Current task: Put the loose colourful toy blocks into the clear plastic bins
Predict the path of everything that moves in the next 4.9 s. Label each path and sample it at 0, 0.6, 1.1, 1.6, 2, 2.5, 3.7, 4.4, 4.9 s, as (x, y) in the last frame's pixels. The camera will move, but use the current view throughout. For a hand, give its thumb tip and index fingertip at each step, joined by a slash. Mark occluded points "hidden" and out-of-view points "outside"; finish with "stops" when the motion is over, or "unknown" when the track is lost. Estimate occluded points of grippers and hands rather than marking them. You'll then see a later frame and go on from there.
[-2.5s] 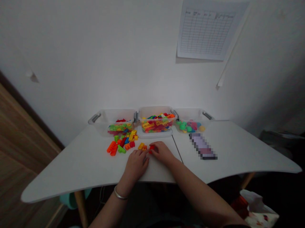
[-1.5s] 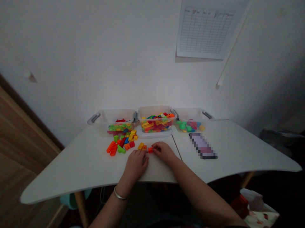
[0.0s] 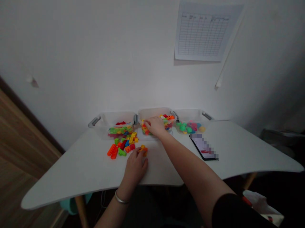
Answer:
small red-orange block: hidden hidden hidden (150, 148) (152, 148) (159, 137) hidden hidden hidden
yellow block: (145, 150) (145, 150) (145, 150) (145, 150) (145, 150) (145, 150) (145, 150) (145, 150) (154, 151)
right hand: (145, 122)/(145, 122) (154, 136)/(149, 134) (149, 153)/(145, 146) (148, 153)/(147, 148) (153, 149)/(150, 145) (157, 140)/(156, 135) (152, 127)/(152, 121) (155, 149)/(150, 144) (150, 156)/(148, 153)

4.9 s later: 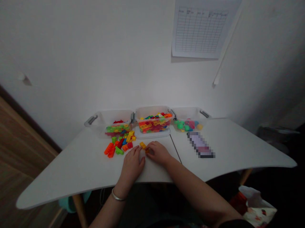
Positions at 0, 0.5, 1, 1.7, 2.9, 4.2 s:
yellow block: (148, 149) (154, 146) (150, 147) (159, 116) hidden hidden
yellow block: (142, 145) (142, 145) (142, 145) (142, 145) (142, 145) (148, 149)
right hand: (147, 154)/(145, 151) (155, 147)/(153, 145) (149, 150)/(147, 145) (159, 116)/(159, 115) (147, 156)/(142, 146) (150, 151)/(148, 148)

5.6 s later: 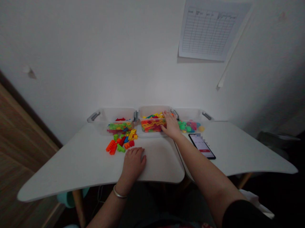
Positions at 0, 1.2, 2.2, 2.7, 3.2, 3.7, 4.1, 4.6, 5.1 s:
red block: (132, 144) (133, 144) (150, 147) (158, 144) (155, 144) (166, 126) (165, 116) (165, 115) hidden
orange block: (126, 146) (127, 146) hidden hidden hidden (141, 148) stops
left hand: (143, 156)/(143, 149) (141, 153)/(139, 144) (148, 159)/(150, 149) (147, 157)/(149, 150) (147, 157)/(149, 151) (145, 156)/(146, 146) (144, 156)/(144, 145) (144, 155)/(143, 142) (144, 155)/(144, 145)
right hand: (162, 125)/(162, 113) (155, 149)/(151, 144) (151, 150)/(148, 147) (157, 144)/(156, 138) (155, 146)/(152, 141) (165, 128)/(165, 122) (165, 116)/(163, 112) (163, 120)/(165, 111) (153, 146)/(150, 143)

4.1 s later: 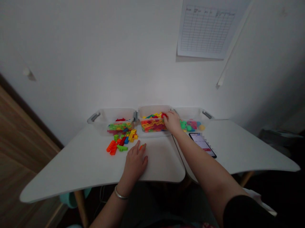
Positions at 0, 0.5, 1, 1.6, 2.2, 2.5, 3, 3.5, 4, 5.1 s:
small green block: hidden hidden hidden (149, 150) (154, 147) (153, 147) (157, 151) (162, 139) (167, 112) hidden
right hand: (165, 116)/(163, 111) (163, 120)/(164, 110) (153, 145)/(150, 143) (148, 154)/(144, 148) (155, 149)/(150, 145) (153, 149)/(149, 147) (158, 154)/(154, 148) (159, 141)/(159, 137) (166, 114)/(166, 111) (148, 151)/(145, 148)

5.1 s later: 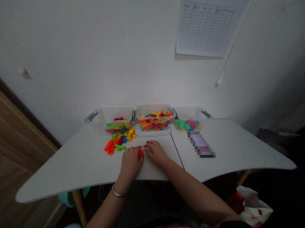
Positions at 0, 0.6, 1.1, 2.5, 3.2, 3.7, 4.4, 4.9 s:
orange block: (141, 153) (145, 151) (146, 149) (172, 114) hidden hidden hidden hidden
bunch of colourful blocks: (120, 140) (120, 140) (120, 140) (120, 140) (120, 140) (120, 140) (122, 138) (136, 141)
left hand: (141, 153)/(141, 147) (141, 156)/(143, 144) (143, 155)/(143, 147) (142, 155)/(143, 149) (143, 155)/(144, 151) (143, 155)/(144, 149) (125, 141)/(121, 136) (140, 149)/(134, 139)
right hand: (146, 150)/(143, 147) (144, 154)/(144, 149) (147, 151)/(144, 147) (174, 116)/(173, 113) (167, 123)/(171, 111) (154, 150)/(150, 144) (154, 150)/(150, 144) (154, 150)/(151, 141)

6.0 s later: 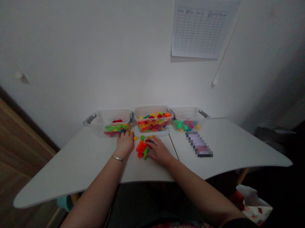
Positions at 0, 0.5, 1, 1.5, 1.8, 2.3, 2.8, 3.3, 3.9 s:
long green block: (146, 153) (146, 153) (147, 152) (148, 154) (149, 153) (148, 153) (161, 128) hidden hidden
left hand: (131, 138)/(133, 134) (133, 139)/(128, 134) (137, 144)/(135, 140) (141, 150)/(141, 143) (142, 156)/(139, 145) (142, 153)/(139, 144) (142, 154)/(139, 145) stops
right hand: (146, 155)/(146, 143) (147, 154)/(147, 143) (145, 159)/(144, 146) (147, 158)/(146, 145) (148, 157)/(149, 149) (148, 154)/(148, 153) (161, 128)/(163, 132) (163, 114)/(162, 113) (164, 128)/(165, 118)

